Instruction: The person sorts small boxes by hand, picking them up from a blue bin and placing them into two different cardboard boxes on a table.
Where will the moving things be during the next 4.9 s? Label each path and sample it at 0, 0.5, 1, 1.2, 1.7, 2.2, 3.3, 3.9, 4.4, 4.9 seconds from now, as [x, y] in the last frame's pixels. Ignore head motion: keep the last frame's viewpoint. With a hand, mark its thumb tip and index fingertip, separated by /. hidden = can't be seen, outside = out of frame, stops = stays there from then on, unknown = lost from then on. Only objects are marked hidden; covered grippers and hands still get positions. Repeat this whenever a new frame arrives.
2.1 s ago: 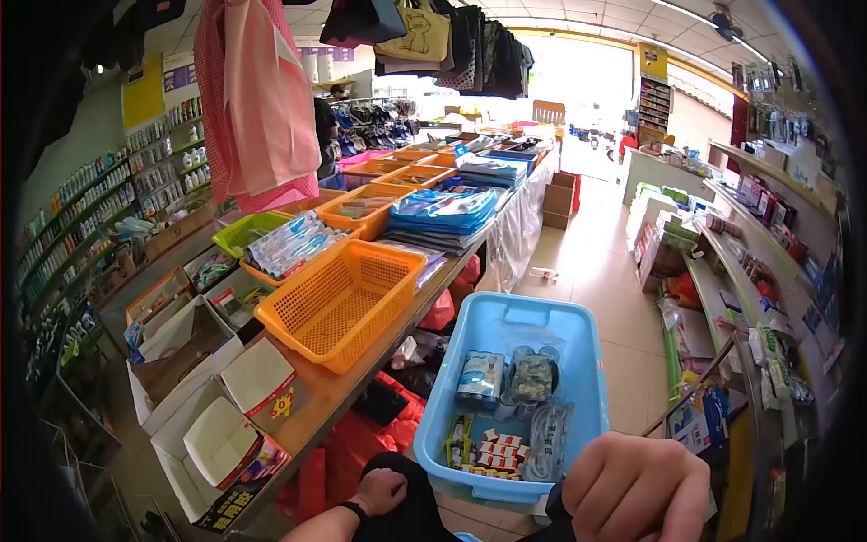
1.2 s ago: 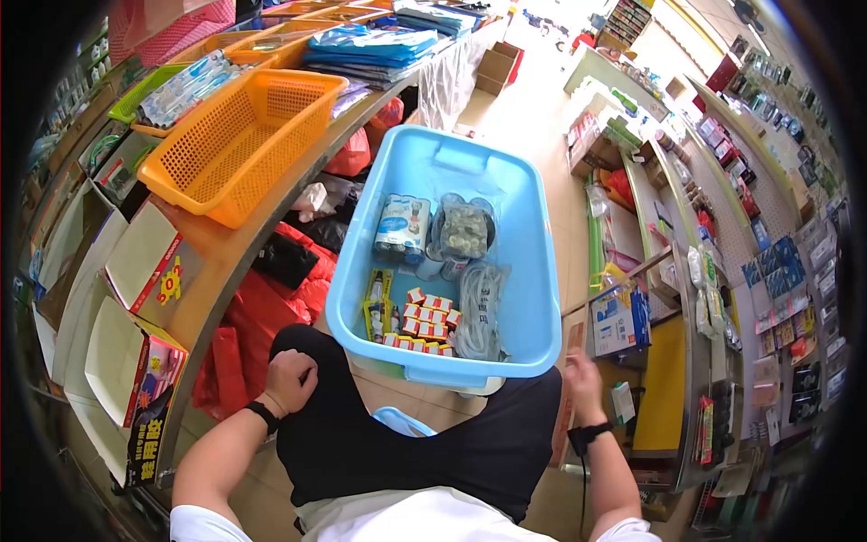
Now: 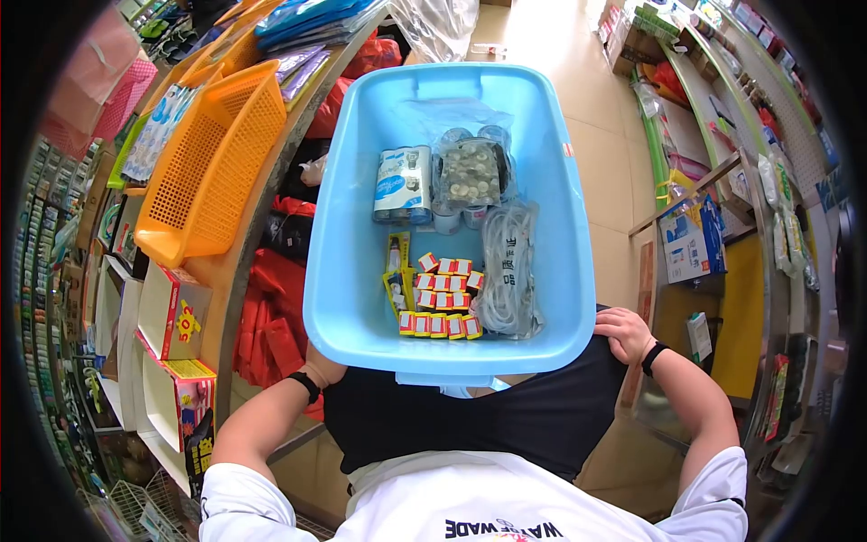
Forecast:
bunch of yellow glue blister packs: [398, 275] [398, 275] [398, 275] hidden hidden hidden [405, 276] [387, 228] [427, 457] [384, 506]
left hand: [355, 347]/[358, 334] [355, 353]/[354, 350] [351, 349]/[351, 344] [351, 347]/[353, 340] [339, 352]/[338, 346] [335, 357]/[334, 351] [334, 354]/[332, 351] [331, 355]/[331, 353] [357, 366]/[353, 366] [388, 509]/[407, 480]
right hand: [612, 338]/[593, 331] [605, 336]/[600, 325] [375, 270]/[357, 255] [377, 278]/[375, 265] [386, 276]/[386, 270] [385, 285]/[396, 275] [382, 269]/[386, 239] [384, 221]/[396, 208] [440, 468]/[441, 426] [385, 501]/[371, 475]

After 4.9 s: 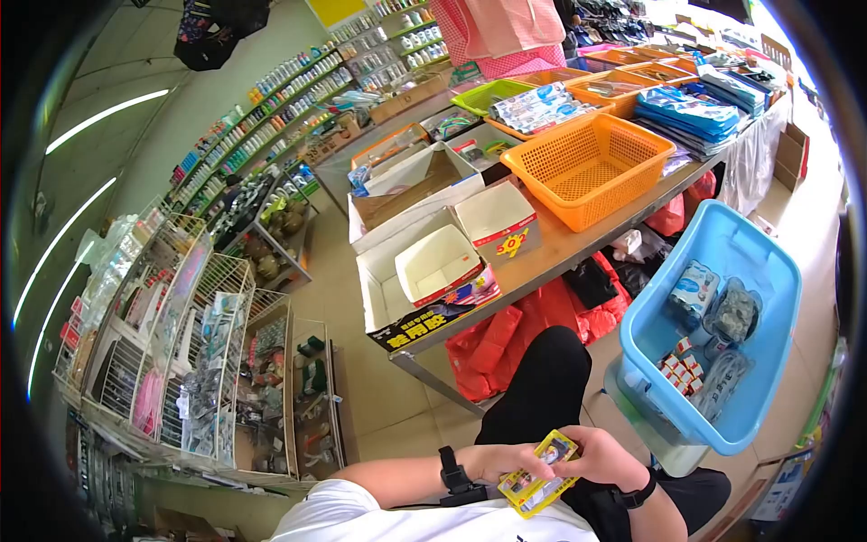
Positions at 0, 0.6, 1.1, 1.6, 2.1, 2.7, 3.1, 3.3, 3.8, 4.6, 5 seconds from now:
bunch of yellow glue blister packs: [539, 474] [461, 337] [424, 251] [433, 266] [430, 270] hidden hidden hidden hidden hidden [434, 288]
left hand: [552, 475]/[565, 472] [461, 335]/[475, 305] [433, 228]/[433, 232] [433, 264]/[428, 266] [445, 267]/[446, 259] [429, 275]/[437, 260] [429, 276]/[436, 259] [425, 274]/[429, 254] [411, 271]/[413, 265] [495, 298]/[496, 272] outside
right hand: [549, 470]/[551, 448] [587, 427]/[585, 420] [602, 422]/[598, 417] [598, 423]/[595, 419] [599, 425]/[598, 422] [604, 428]/[602, 424] [607, 429]/[605, 422] [608, 429]/[605, 422] [608, 428]/[606, 422] [608, 431]/[606, 425] [629, 439]/[628, 431]

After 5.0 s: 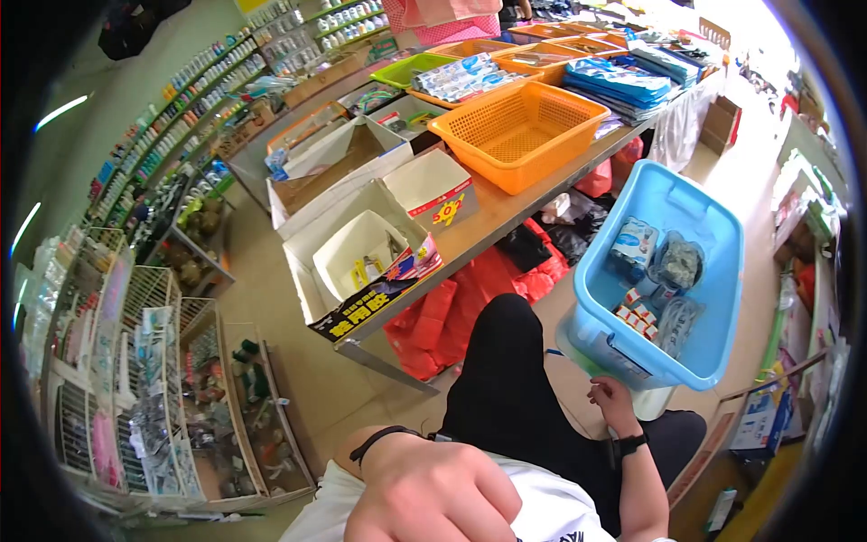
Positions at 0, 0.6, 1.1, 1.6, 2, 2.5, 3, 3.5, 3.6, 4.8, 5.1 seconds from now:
blue and yellow glue box: hidden hidden [598, 322] [598, 322] [598, 322] [598, 322] hidden hidden hidden [717, 330] [716, 404]
left hand: outside [388, 524]/outside [572, 467]/[589, 479] [732, 441]/[753, 427] [673, 340]/[697, 332] [653, 329]/[622, 304] [620, 354]/[592, 332] [619, 355]/[594, 339] [617, 355]/[593, 343] [710, 329]/[699, 313] [702, 414]/[703, 390]
right hand: [595, 392]/[592, 385] [683, 461]/[684, 453] [693, 444]/[693, 439] [695, 444]/[695, 440] [694, 444]/[694, 440] [693, 437]/[691, 433] [697, 455]/[696, 452] [697, 446]/[695, 443] [696, 447]/[695, 444] [727, 445]/[736, 428] [724, 415]/[726, 385]

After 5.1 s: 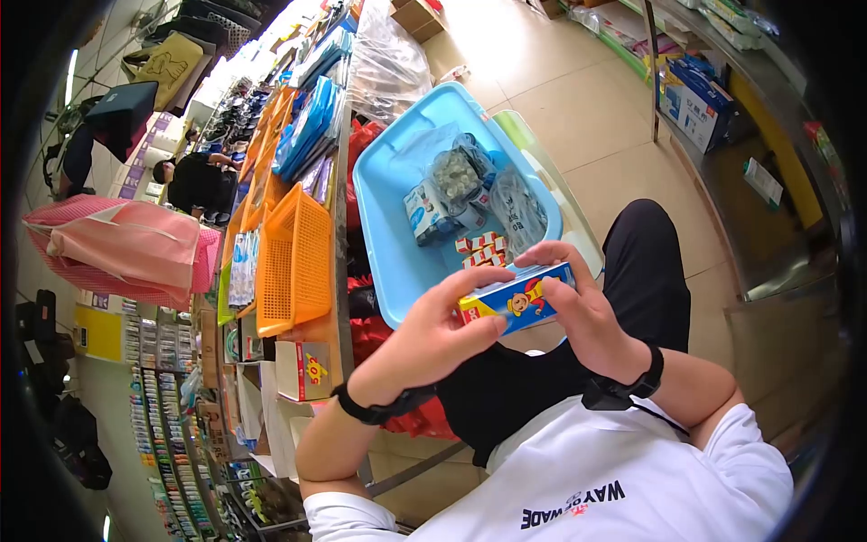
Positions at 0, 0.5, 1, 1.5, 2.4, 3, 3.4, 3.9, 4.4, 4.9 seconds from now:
blue and yellow glue box: [516, 299] [521, 321] [511, 363] [464, 360] [288, 379] [295, 387] stops
left hand: [508, 328]/[510, 288] [524, 356]/[493, 295] [495, 388]/[482, 346] [454, 382]/[434, 343] [295, 379]/[276, 370] [300, 389]/[285, 380] [283, 365]/[269, 357] [439, 258]/[430, 243] [500, 285]/[468, 285] [477, 292]/[468, 288]
right hand: [548, 283]/[528, 251] [557, 302]/[527, 296] [540, 356]/[528, 327] [492, 365]/[484, 329] [655, 246]/[650, 245] [661, 248]/[657, 247] [643, 241]/[641, 241] [612, 220]/[616, 221] [632, 211]/[635, 215] [628, 210]/[631, 214]

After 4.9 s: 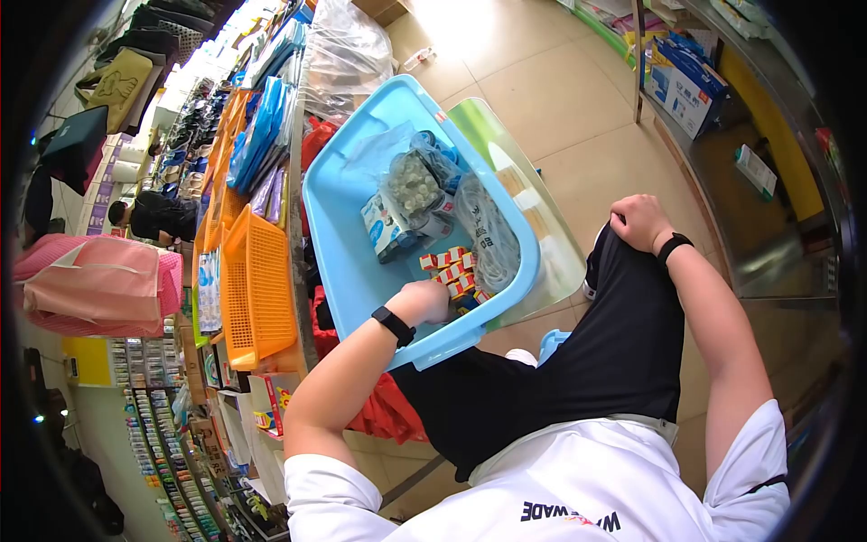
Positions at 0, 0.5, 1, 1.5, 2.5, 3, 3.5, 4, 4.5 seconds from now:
slim yellow and white glue packet: hidden [354, 312] [261, 399] [262, 404] [266, 412] hidden hidden hidden hidden
left hand: [446, 315]/[436, 309] [336, 320]/[340, 308] [246, 410]/[245, 405] [247, 411]/[244, 405] [265, 414]/[261, 408] [276, 422]/[268, 420] [259, 374]/[253, 369] [407, 277]/[386, 265] [464, 250]/[434, 225]
right hand: [615, 216]/[618, 219] [607, 220]/[612, 221] [605, 226]/[608, 228] [588, 228]/[593, 228] [596, 224]/[599, 227] [598, 225]/[601, 228] [586, 238]/[593, 237] [598, 233]/[604, 233] [617, 218]/[620, 219]

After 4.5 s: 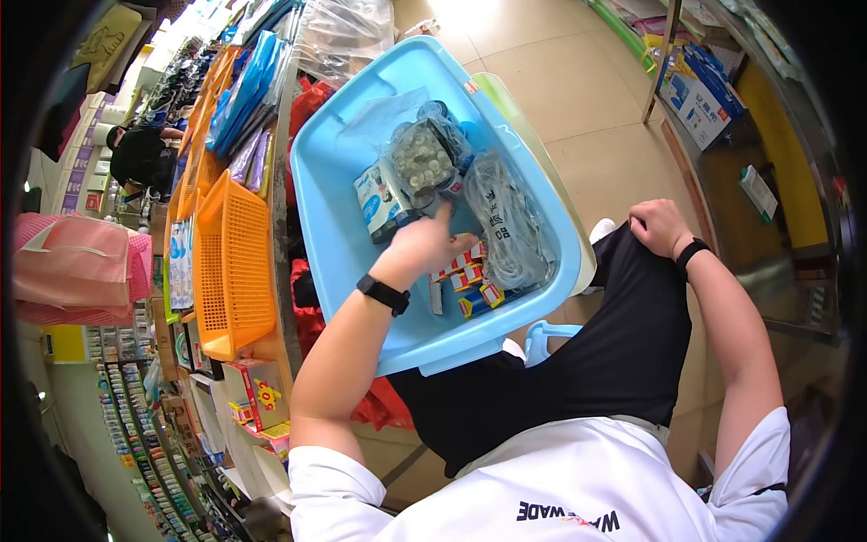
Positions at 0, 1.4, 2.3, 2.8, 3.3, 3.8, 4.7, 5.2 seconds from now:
left hand: [476, 239]/[442, 207] [460, 247]/[463, 231] [476, 239]/[462, 245] [478, 239]/[464, 243] [479, 235]/[466, 239] [481, 250]/[471, 237] [464, 242]/[464, 238] [462, 245]/[453, 240]
right hand: [635, 222]/[637, 224] [630, 220]/[630, 221] [630, 217]/[630, 219] [630, 215]/[629, 218] [631, 214]/[630, 217] [630, 215]/[628, 218] [625, 215]/[626, 217] [619, 212]/[620, 216]

